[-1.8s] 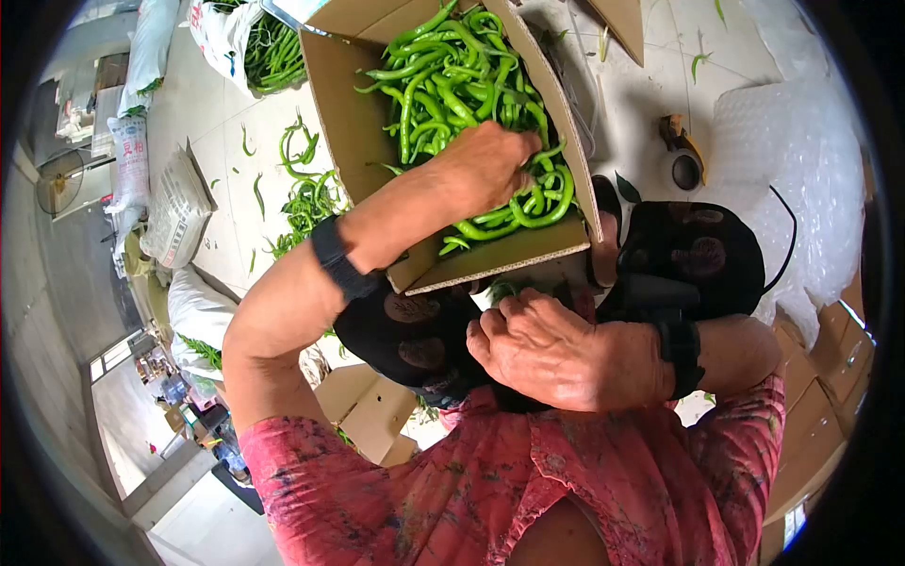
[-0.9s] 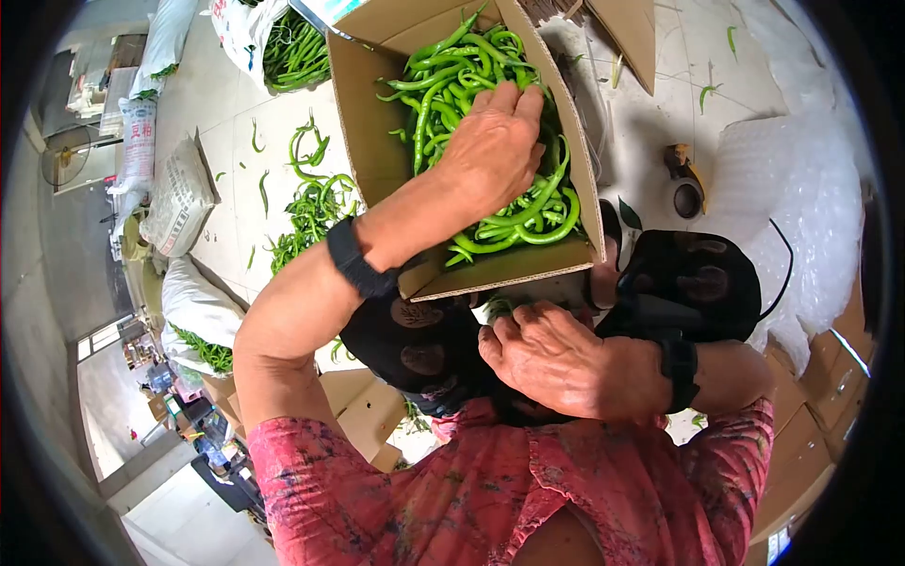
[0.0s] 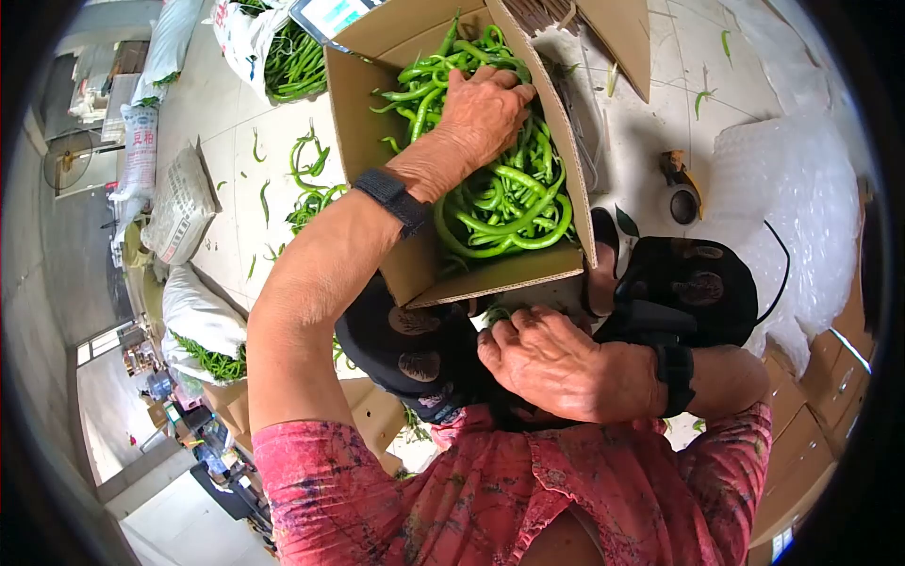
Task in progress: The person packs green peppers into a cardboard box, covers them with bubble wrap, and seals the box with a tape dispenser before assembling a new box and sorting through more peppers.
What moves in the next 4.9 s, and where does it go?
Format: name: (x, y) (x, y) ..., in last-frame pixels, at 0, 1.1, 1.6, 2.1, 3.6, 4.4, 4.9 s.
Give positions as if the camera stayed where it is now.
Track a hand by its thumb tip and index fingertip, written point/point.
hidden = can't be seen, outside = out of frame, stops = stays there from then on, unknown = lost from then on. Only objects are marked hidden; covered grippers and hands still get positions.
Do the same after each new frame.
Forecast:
bubble wrap sheet: hidden hidden hidden hidden hidden (753, 379) (771, 398)
roll of bubble wrap: (783, 224) (783, 224) (783, 224) (783, 224) (783, 224) (794, 233) (819, 255)
left hand: (516, 118)/(528, 95) (522, 155)/(541, 134) (516, 134)/(509, 82) (410, 140)/(416, 112) (471, 163)/(480, 137) (592, 396)/(626, 375) (788, 408)/(802, 367)
right hand: (513, 358)/(506, 338) (513, 358)/(500, 332) (511, 357)/(500, 334) (515, 372)/(480, 345) (733, 363)/(727, 347) (783, 371)/(783, 372) (785, 397)/(810, 373)

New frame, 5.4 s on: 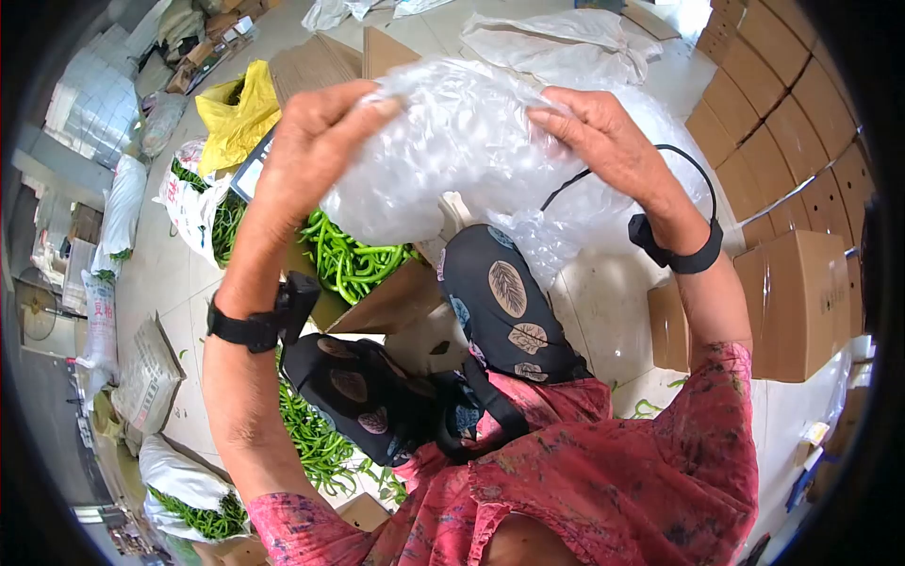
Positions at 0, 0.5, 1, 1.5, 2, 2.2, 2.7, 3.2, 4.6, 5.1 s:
brown cardboard box: (361, 269) (361, 269) (361, 269) (361, 269) (361, 269) (361, 269) (361, 269) (357, 240) (357, 252) (351, 244)
bubble wrap sheet: (445, 149) (250, 247) (316, 241) (333, 237) (353, 244) (355, 244) (349, 245) (365, 258) (348, 236) (350, 239)
left hand: (390, 110)/(394, 115) (140, 213)/(138, 207) (276, 186)/(244, 168) (367, 249)/(334, 217) (369, 269)/(331, 232) (373, 266)/(339, 229) (319, 245)/(315, 229) (332, 222)/(324, 211) (358, 285)/(337, 221) (359, 283)/(340, 220)
right hand: (535, 123)/(537, 132) (675, 189)/(679, 179) (352, 225)/(361, 203) (355, 217)/(347, 202) (340, 227)/(357, 199) (337, 228)/(358, 200) (337, 255)/(331, 209) (338, 256)/(342, 216) (371, 286)/(385, 260) (376, 190)/(388, 186)

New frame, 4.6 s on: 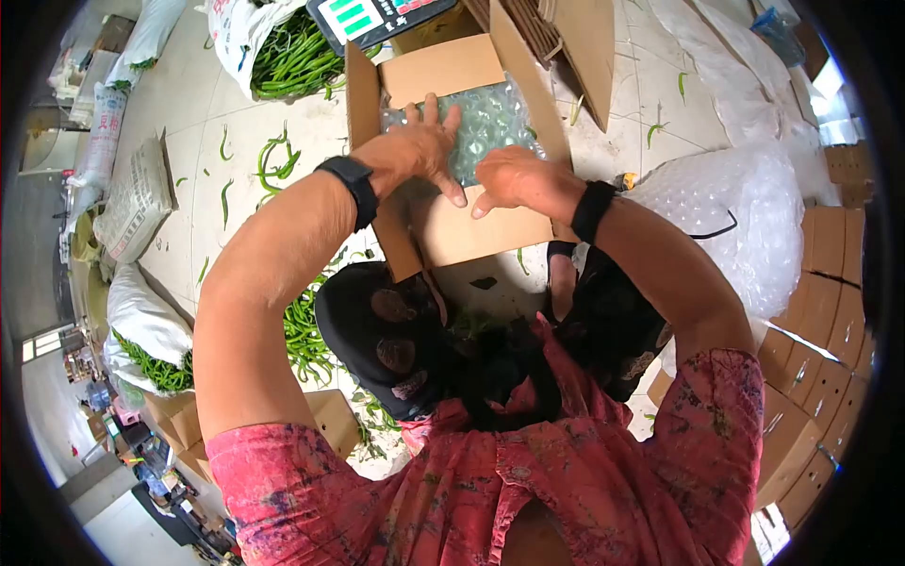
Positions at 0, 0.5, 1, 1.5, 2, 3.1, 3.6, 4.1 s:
bubble wrap sheet: (467, 139) (468, 143) (442, 160) hidden hidden hidden hidden hidden
yellow tape dispenser: (624, 181) (624, 181) hidden hidden hidden (623, 218) (600, 143) (516, 123)
left hand: (454, 208)/(452, 108) (457, 206)/(456, 108) (453, 169)/(459, 123) (463, 61)/(427, 41) (493, 76)/(479, 49) (520, 146)/(538, 117) (528, 135)/(533, 112) (411, 76)/(420, 103)
right hand: (474, 220)/(499, 190) (561, 119)/(574, 122) (497, 161)/(501, 116) (489, 145)/(504, 68) (502, 162)/(520, 88) (626, 220)/(639, 208) (609, 148)/(611, 113) (503, 152)/(502, 87)

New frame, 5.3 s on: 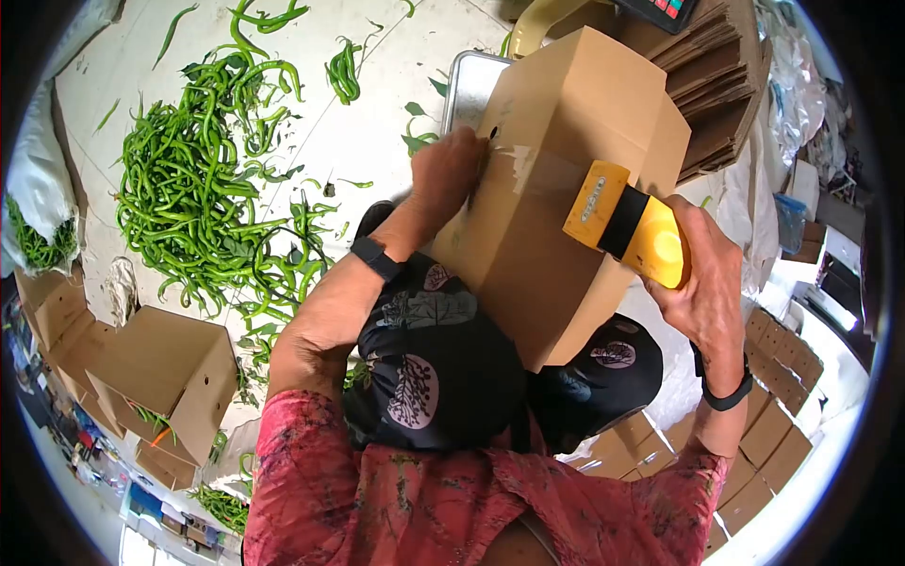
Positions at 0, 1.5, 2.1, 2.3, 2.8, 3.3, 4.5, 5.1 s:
brown cardboard box: (554, 198) (634, 204) (618, 222) (624, 222) (638, 228) (645, 252) (596, 207) (685, 288)
yellow tape dispenser: (626, 226) (660, 246) (684, 280) (670, 279) (648, 265) (621, 233) (605, 245) (661, 235)
left hand: (476, 144)/(463, 147) (680, 153)/(711, 141) (684, 159)/(696, 155) (681, 156)/(693, 153) (533, 156)/(522, 155) (497, 70)/(486, 74) (461, 107)/(462, 125) (570, 99)/(518, 54)
right hand: (650, 259)/(666, 202) (663, 273)/(696, 216) (694, 304)/(713, 265) (678, 301)/(694, 274) (650, 283)/(670, 254) (643, 260)/(663, 229) (610, 267)/(627, 235) (666, 255)/(708, 223)

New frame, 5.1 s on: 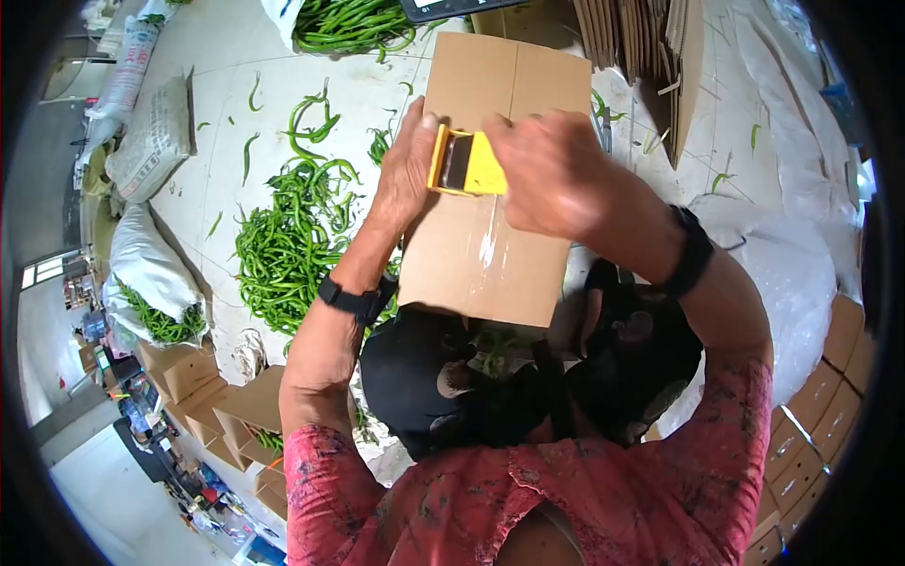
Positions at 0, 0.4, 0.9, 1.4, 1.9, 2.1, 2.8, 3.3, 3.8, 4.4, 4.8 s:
brown cardboard box: (492, 184) (465, 172) (439, 177) (440, 174) (450, 181) (523, 179) (601, 204) (550, 197) (547, 201) (549, 190) (549, 190)
yellow tape dispenser: (471, 161) (568, 190) (632, 235) (573, 202) (567, 191) (674, 204) (641, 111) (654, 124) (703, 231) (547, 202) (487, 191)
left hand: (427, 117)/(420, 103) (411, 123)/(396, 110) (409, 121)/(411, 132) (410, 119)/(409, 130) (382, 129)/(389, 133) (475, 129)/(452, 102) (478, 242)/(489, 244) (425, 184)/(428, 201) (449, 122)/(437, 98) (463, 164)/(502, 190) (335, 178)/(352, 192)
right hand: (522, 174)/(501, 128) (604, 213)/(601, 170) (640, 253)/(648, 224) (579, 212)/(577, 200) (578, 198)/(581, 189) (664, 209)/(675, 191) (635, 97)/(635, 107) (663, 113)/(652, 111) (711, 233)/(696, 206) (546, 249)/(567, 186) (511, 232)/(513, 173)

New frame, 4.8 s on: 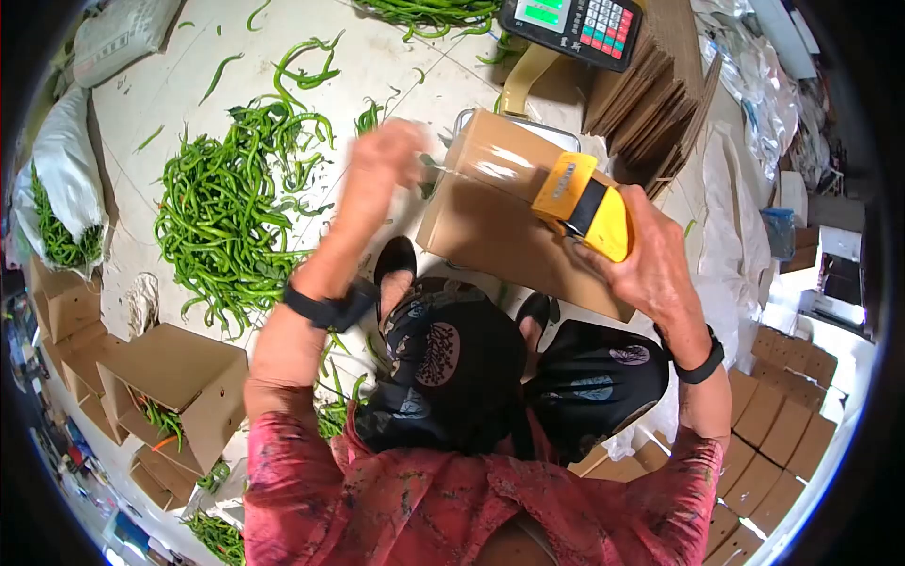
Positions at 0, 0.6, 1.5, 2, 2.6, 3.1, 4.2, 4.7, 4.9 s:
brown cardboard box: (523, 212) (523, 212) (531, 221) (518, 219) (546, 223) (569, 234) (545, 225) (540, 219) (535, 218)
yellow tape dispenser: (583, 207) (499, 185) (505, 183) (544, 188) (665, 276) (668, 284) (588, 288) (605, 278) (615, 279)
left hand: (416, 127)/(424, 150) (350, 141)/(349, 159) (437, 163)/(441, 156) (492, 137)/(490, 118) (504, 144)/(485, 102) (515, 139)/(500, 102) (491, 97)/(464, 73) (481, 98)/(456, 79) (470, 102)/(449, 95)
right hand: (589, 245)/(614, 202) (528, 210)/(539, 167) (530, 208)/(529, 159) (552, 217)/(568, 174) (676, 293)/(688, 268) (671, 303)/(687, 278) (592, 297)/(598, 290) (591, 277)/(592, 269) (615, 293)/(624, 281)

